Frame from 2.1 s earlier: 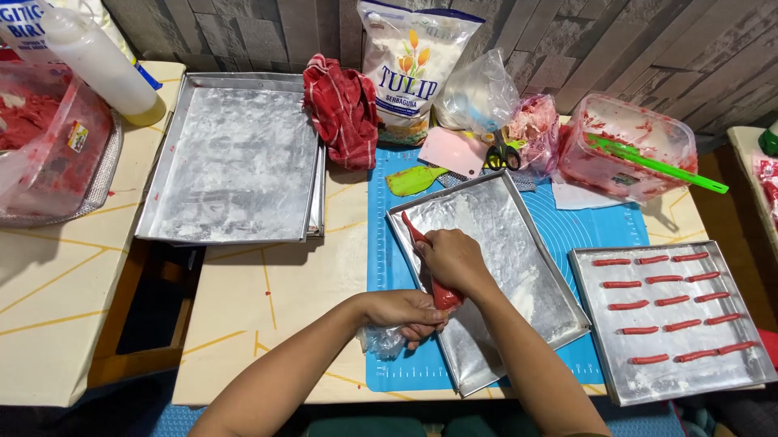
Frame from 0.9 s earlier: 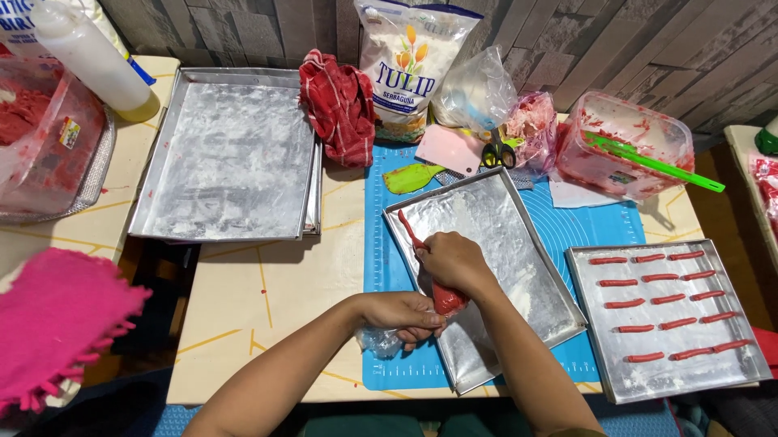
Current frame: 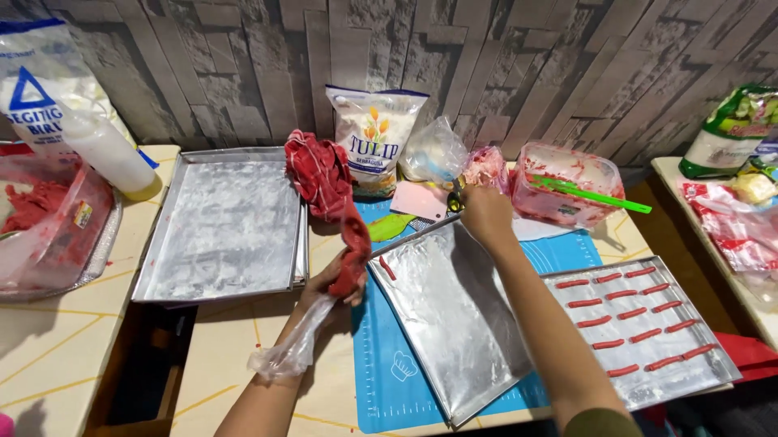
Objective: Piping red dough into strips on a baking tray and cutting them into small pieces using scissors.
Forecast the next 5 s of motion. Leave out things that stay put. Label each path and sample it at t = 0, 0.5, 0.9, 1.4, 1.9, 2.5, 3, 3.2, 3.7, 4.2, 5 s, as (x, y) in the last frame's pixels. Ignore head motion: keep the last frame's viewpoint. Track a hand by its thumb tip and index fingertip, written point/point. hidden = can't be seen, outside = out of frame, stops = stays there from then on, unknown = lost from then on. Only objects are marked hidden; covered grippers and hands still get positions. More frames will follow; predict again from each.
piping bag of red dough: (346, 269) (355, 273) (357, 279) (366, 308) (366, 315) (369, 321) (368, 321) (368, 322) (368, 321) (362, 312) (344, 289)
black-handled scissors: (457, 194) (484, 194) (509, 195) (475, 269) (460, 281) (461, 284) (462, 285) (463, 284) (465, 284) (485, 261) (449, 271)
left hand: (339, 265)/(362, 245) (347, 266)/(369, 259) (351, 266)/(370, 254) (370, 292)/(391, 283) (371, 303)/(397, 297) (373, 310)/(398, 307) (372, 310)/(397, 305) (371, 311)/(396, 302) (372, 310)/(394, 302) (367, 303)/(392, 296) (342, 274)/(362, 257)
right hand: (466, 204)/(464, 203) (438, 189)/(454, 184) (515, 195)/(524, 175) (471, 298)/(457, 260) (457, 323)/(448, 292) (460, 337)/(445, 294) (466, 309)/(448, 296) (461, 318)/(450, 296) (470, 311)/(451, 294) (479, 278)/(472, 255) (470, 293)/(453, 274)

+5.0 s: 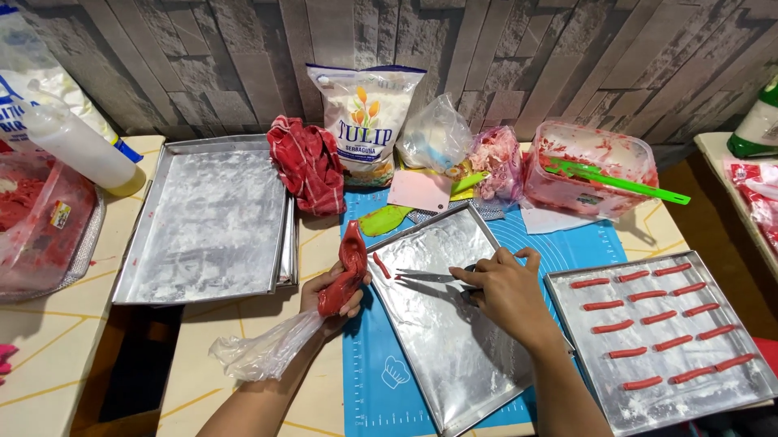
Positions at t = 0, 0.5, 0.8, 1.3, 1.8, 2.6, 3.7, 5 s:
piping bag of red dough: (339, 289) (341, 290) (341, 291) (343, 290) (343, 290) (342, 287) (339, 285) (383, 305)
black-handled scissors: (447, 279) (449, 276) (445, 277) (442, 277) (444, 277) (582, 209) (589, 215) (518, 195)
left hand: (337, 273)/(359, 255) (339, 274)/(361, 258) (339, 274)/(361, 258) (341, 274)/(360, 260) (341, 272)/(361, 260) (340, 271)/(361, 256) (339, 270)/(358, 258) (410, 322)/(376, 274)
right hand: (475, 296)/(456, 275) (481, 292)/(461, 274) (477, 290)/(455, 274) (472, 287)/(449, 276) (472, 283)/(450, 276) (583, 241)/(594, 217) (586, 242)/(604, 214) (400, 279)/(392, 266)

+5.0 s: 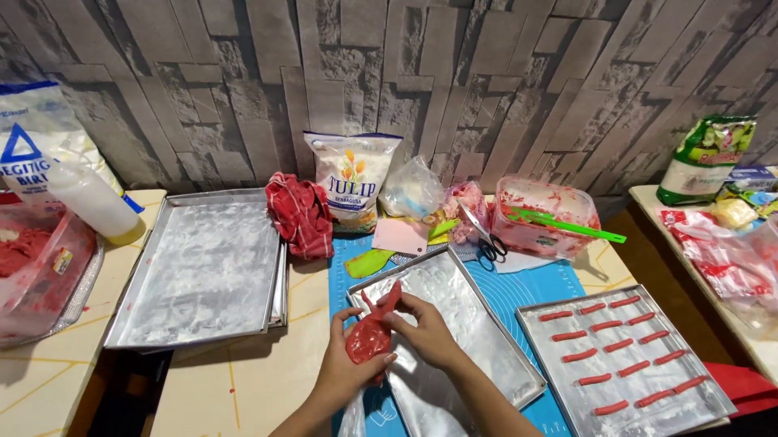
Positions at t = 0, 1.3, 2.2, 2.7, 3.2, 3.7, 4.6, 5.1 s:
piping bag of red dough: (368, 340) (412, 342) (420, 345) (434, 351) (420, 346) (416, 354) stops
left hand: (394, 355)/(362, 312) (404, 382)/(402, 402) (405, 383)/(405, 400) (413, 408)/(415, 409) (392, 394)/(399, 404) (394, 393)/(403, 398) (396, 386)/(407, 394) (399, 384)/(400, 395)
right hand: (384, 314)/(376, 303) (376, 353)/(404, 351) (412, 320)/(418, 323) (424, 298)/(418, 289) (396, 306)/(398, 301) (392, 304)/(400, 308) stops

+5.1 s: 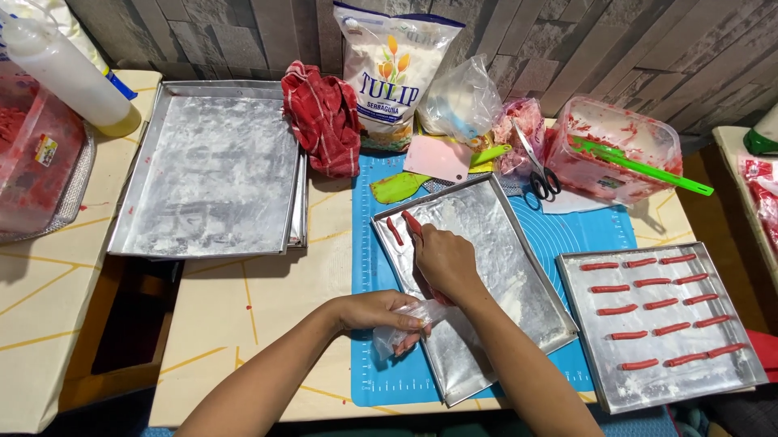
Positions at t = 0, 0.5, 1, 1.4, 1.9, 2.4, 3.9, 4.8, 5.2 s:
piping bag of red dough: (438, 291) (437, 293) (438, 295) (438, 295) (439, 295) (439, 295) (445, 301) (515, 259) (520, 252)
red checked cloth: (322, 119) (322, 119) (322, 119) (322, 119) (322, 119) (322, 119) (322, 119) (315, 112) (303, 105)
left hand: (423, 325)/(422, 333) (423, 325)/(422, 334) (423, 327)/(421, 335) (422, 327)/(421, 336) (423, 329)/(421, 337) (423, 329)/(421, 338) (418, 331)/(421, 338) (315, 108)/(315, 94) (309, 138)/(268, 95)
right hand: (418, 238)/(426, 244) (418, 240)/(425, 246) (420, 243)/(425, 249) (422, 245)/(425, 251) (417, 238)/(426, 246) (419, 239)/(425, 249) (422, 248)/(423, 263) (518, 190)/(518, 207) (534, 181)/(533, 200)

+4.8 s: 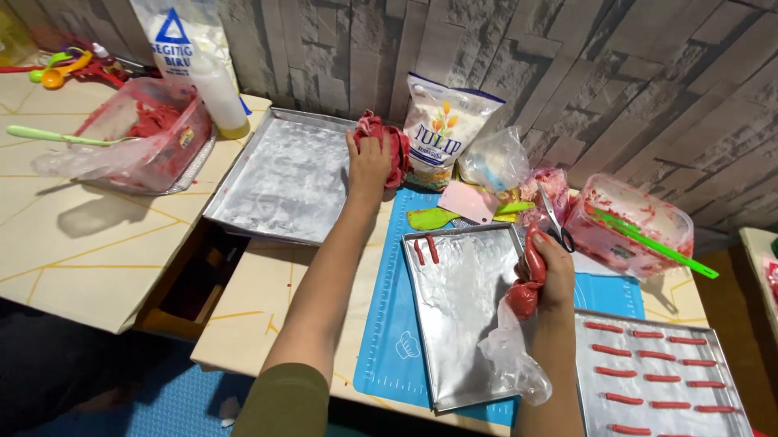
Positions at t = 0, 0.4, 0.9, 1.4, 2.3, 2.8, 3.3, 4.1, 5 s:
piping bag of red dough: (524, 296) (530, 293) (534, 293) (537, 296) (540, 301) (551, 302) (552, 296) (592, 304) (479, 285)
red checked cloth: (382, 148) (376, 140) (41, 248) (149, 54) stops
left hand: (382, 146)/(384, 135) (373, 166)/(352, 129) (83, 282)/(74, 276) (140, 303)/(99, 300) (259, 433)/(246, 410) unknown
right hand: (534, 237)/(532, 252) (551, 234)/(548, 250) (558, 238)/(554, 262) (560, 241)/(556, 268) (563, 243)/(558, 269) (575, 248)/(571, 275) (580, 244)/(575, 265) (644, 274)/(629, 276) (494, 258)/(506, 239)

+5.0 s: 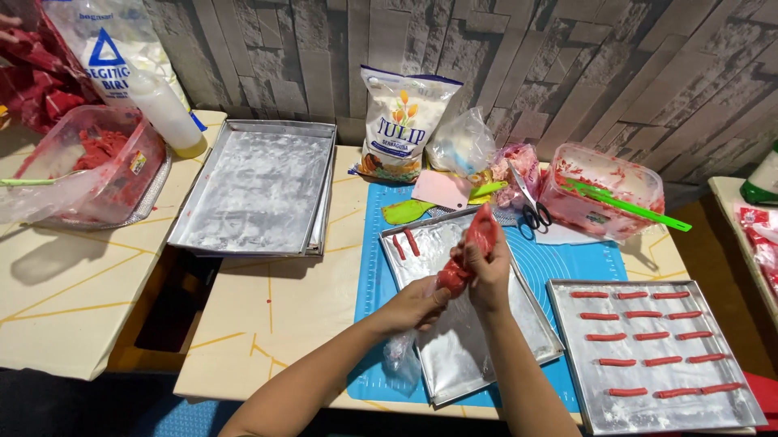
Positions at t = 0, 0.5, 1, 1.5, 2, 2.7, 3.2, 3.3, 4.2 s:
piping bag of red dough: (458, 272) (461, 278) (460, 273) (469, 279) (469, 292) (452, 290) stops
left hand: (453, 287)/(454, 295) (458, 285)/(442, 306) (449, 281)/(443, 309) (451, 284)/(454, 320) (464, 312)/(473, 333) (452, 309)/(455, 325) stops
right hand: (468, 243)/(479, 222) (468, 231)/(458, 229) (493, 233)/(468, 216) (476, 229)/(476, 209) (455, 232)/(457, 230) (432, 242)/(443, 248) stops

